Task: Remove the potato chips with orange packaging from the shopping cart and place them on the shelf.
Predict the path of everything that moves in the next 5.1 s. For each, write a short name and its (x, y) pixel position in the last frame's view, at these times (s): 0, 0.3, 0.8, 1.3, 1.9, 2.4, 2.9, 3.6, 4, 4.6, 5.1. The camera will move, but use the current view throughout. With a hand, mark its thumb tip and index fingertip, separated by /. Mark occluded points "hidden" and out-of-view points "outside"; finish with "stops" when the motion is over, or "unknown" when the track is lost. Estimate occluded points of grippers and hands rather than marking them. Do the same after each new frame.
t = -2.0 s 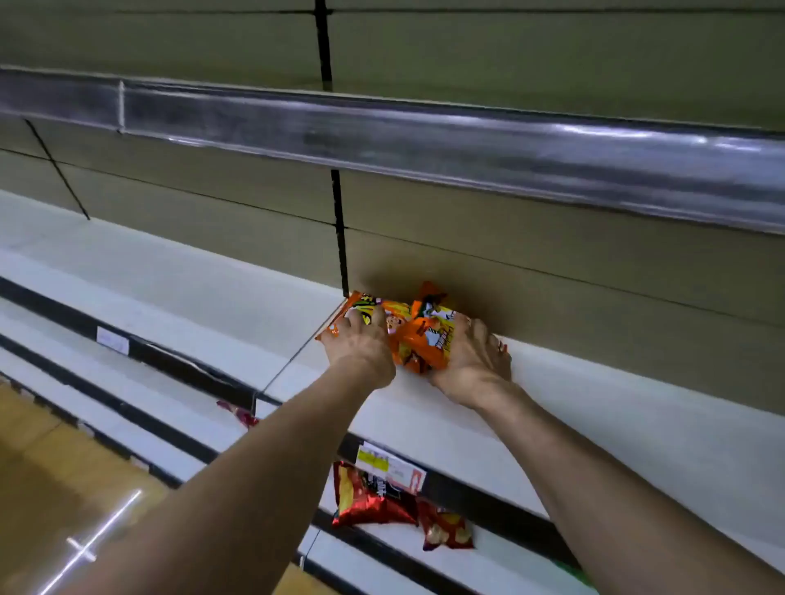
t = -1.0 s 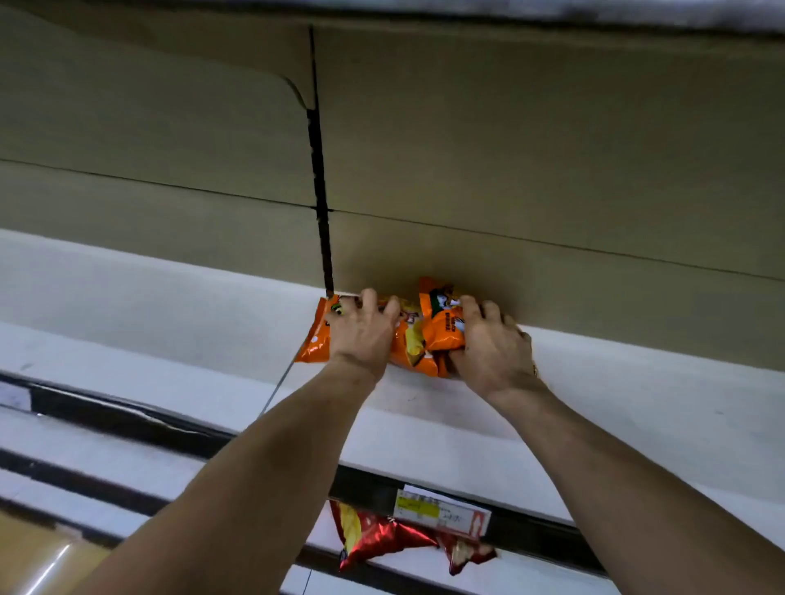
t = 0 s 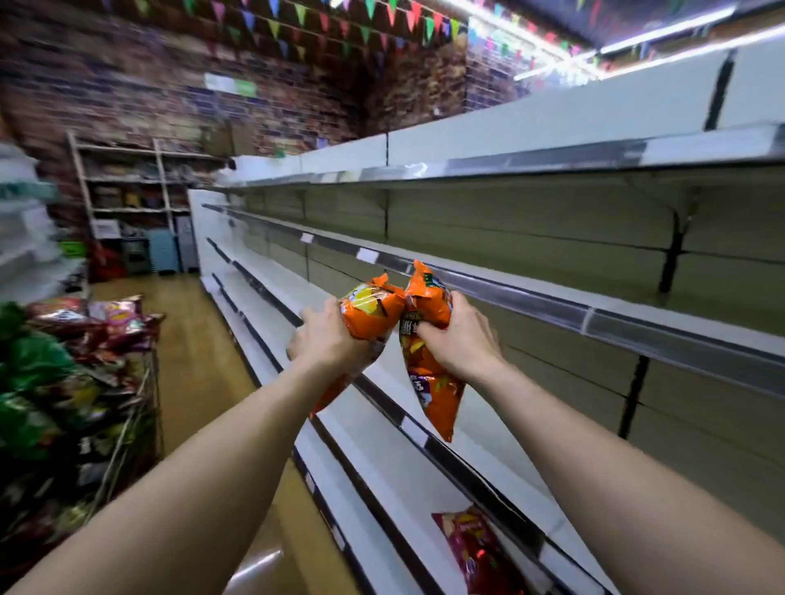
orange potato chip bag: (361, 329) (274, 278) (261, 242) (290, 215) (313, 199) (305, 209) (305, 202) (304, 204) (308, 203) (312, 214) (304, 210)
orange potato chip bag: (430, 347) (317, 286) (282, 246) (308, 225) (341, 219) (315, 214) (344, 208) (368, 217) (376, 224) stops
left hand: (377, 346)/(340, 315) (295, 284)/(259, 259) (277, 247)/(251, 232) (299, 229)/(286, 207) (341, 219)/(345, 193) (355, 229)/(358, 216) (347, 219)/(353, 213) (363, 215)/(368, 216) (358, 235)/(371, 216) (355, 214)/(352, 232) (361, 216)/(364, 227)
right hand: (417, 322)/(435, 306) (323, 265)/(343, 252) (297, 231)/(312, 228) (319, 212)/(328, 221) (349, 204)/(369, 208) (320, 208)/(331, 205) (353, 215)/(358, 197) (366, 237)/(376, 224) (350, 225)/(362, 218) (337, 234)/(347, 223) (352, 218)/(374, 224)

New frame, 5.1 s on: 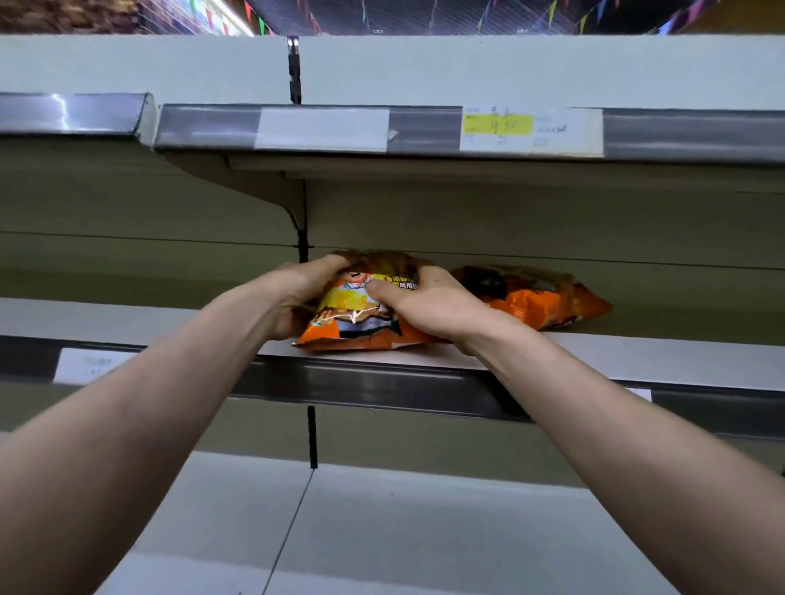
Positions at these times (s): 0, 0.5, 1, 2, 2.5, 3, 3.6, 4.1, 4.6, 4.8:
orange potato chip bag: (364, 304) (266, 209) (322, 244) (323, 230) (334, 215) (334, 215) (334, 215) hidden hidden hidden
orange potato chip bag: (530, 298) (530, 298) (530, 298) (530, 298) (507, 300) (463, 301) (399, 264) (318, 251) (325, 262) (325, 261)
left hand: (361, 261)/(356, 289) (355, 248)/(363, 276) (348, 268)/(344, 288) (332, 241)/(316, 234) (483, 269)/(464, 287) (448, 285)/(440, 310) (398, 237)/(382, 273) (300, 195)/(303, 210) (314, 243)/(293, 239) (310, 251)/(291, 221)
right hand: (365, 275)/(400, 278) (361, 271)/(377, 280) (373, 280)/(373, 296) (368, 261)/(381, 275) (507, 274)/(527, 274) (469, 268)/(481, 282) (415, 270)/(413, 289) (340, 260)/(338, 286) (333, 287)/(346, 282) (335, 266)/(362, 292)

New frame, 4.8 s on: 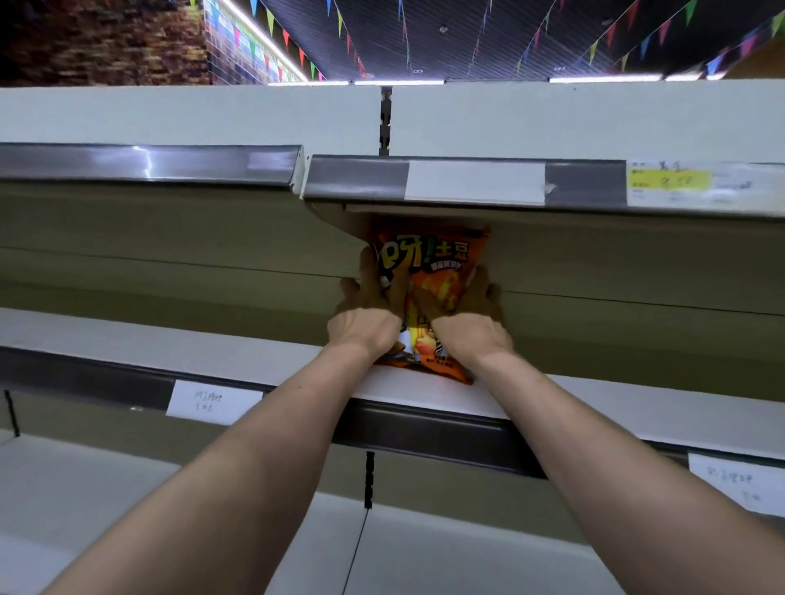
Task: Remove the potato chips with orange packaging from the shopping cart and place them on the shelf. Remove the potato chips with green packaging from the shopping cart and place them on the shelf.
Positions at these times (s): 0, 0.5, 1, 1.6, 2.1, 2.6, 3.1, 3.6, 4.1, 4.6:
orange potato chip bag: (426, 301) (421, 297) (442, 309) hidden hidden hidden hidden hidden hidden hidden
left hand: (400, 287)/(378, 257) (388, 293)/(385, 243) (144, 389)/(115, 365) unknown
right hand: (430, 306)/(449, 331) (409, 305)/(422, 308) (187, 418)/(170, 396) unknown

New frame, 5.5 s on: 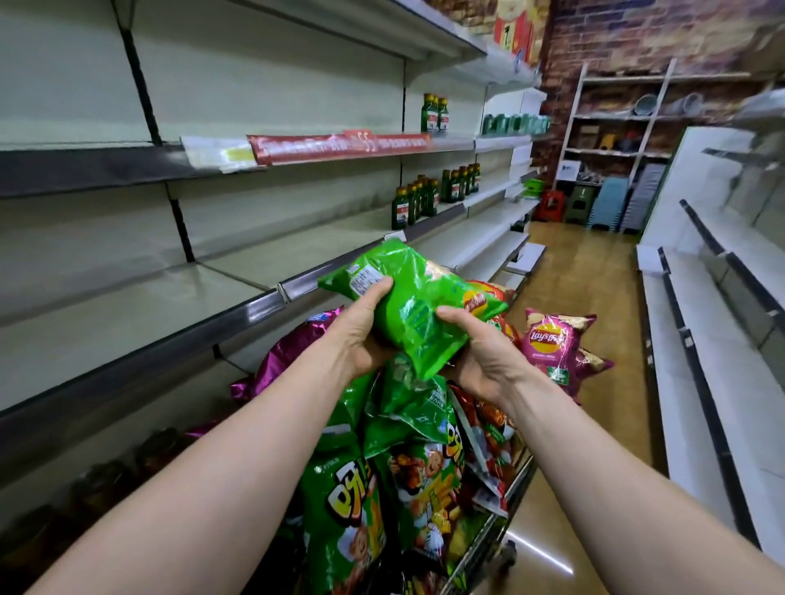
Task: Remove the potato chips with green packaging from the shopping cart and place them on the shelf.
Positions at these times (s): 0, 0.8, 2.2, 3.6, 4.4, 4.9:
green Lay's chip bag: (413, 304) (375, 260) (534, 290) hidden hidden hidden
green Lay's chip bag: (416, 396) (416, 396) (606, 308) hidden hidden hidden
left hand: (396, 280)/(415, 296) (387, 270)/(354, 236) (509, 248)/(556, 283) unknown
right hand: (432, 309)/(423, 312) (465, 271)/(451, 298) (564, 286)/(574, 305) unknown

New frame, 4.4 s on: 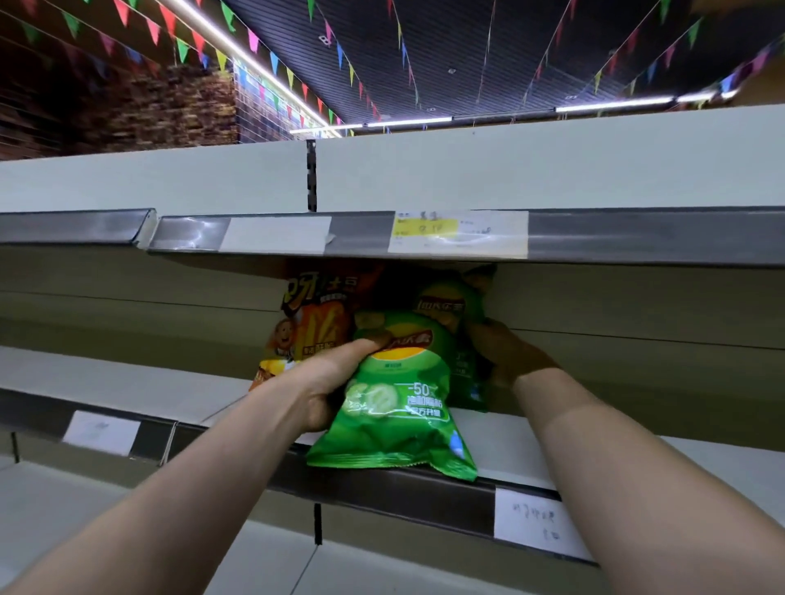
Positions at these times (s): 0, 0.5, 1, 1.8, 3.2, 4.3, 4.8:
green Lay's chip bag: (395, 393) (403, 388) (470, 374) (436, 361) (415, 345) hidden hidden
green Lay's chip bag: (448, 317) (421, 303) (421, 303) hidden hidden hidden hidden
left hand: (392, 346)/(399, 367) (410, 335)/(415, 361) (453, 345)/(433, 358) (409, 320)/(389, 317) (385, 328)/(376, 306) unknown
right hand: (448, 325)/(446, 330) (473, 310)/(490, 311) (471, 333)/(471, 355) (447, 337)/(483, 331) (406, 343)/(413, 348) unknown

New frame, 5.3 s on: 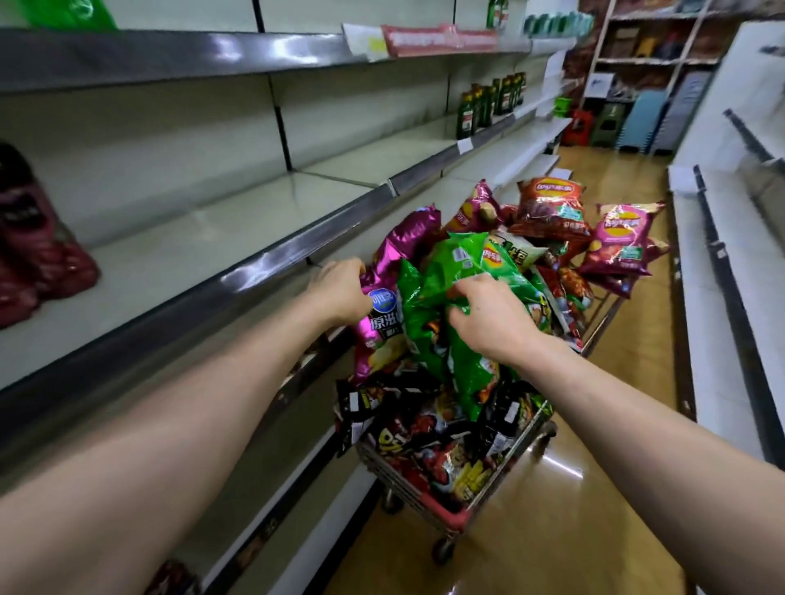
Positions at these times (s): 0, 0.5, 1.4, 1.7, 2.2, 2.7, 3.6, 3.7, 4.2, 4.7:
green Lay's chip bag: (456, 264) (456, 264) (456, 264) (456, 264) (452, 264) (500, 205) (549, 144) (547, 138) (565, 149) (487, 185)
left hand: (367, 297)/(361, 276) (423, 261)/(414, 232) (490, 216)/(487, 195) (461, 196)/(453, 179) (459, 198)/(453, 189) (499, 165)/(483, 187) (537, 136)/(512, 153) (550, 133)/(527, 160) (549, 138)/(529, 177) (485, 177)/(456, 190)
right hand: (451, 306)/(455, 299) (469, 264)/(472, 251) (516, 213)/(524, 199) (481, 204)/(493, 195) (457, 226)/(471, 238) (506, 159)/(504, 184) (510, 175)/(522, 166) (511, 178)/(511, 162) (534, 172)/(528, 182) (508, 222)/(522, 226)

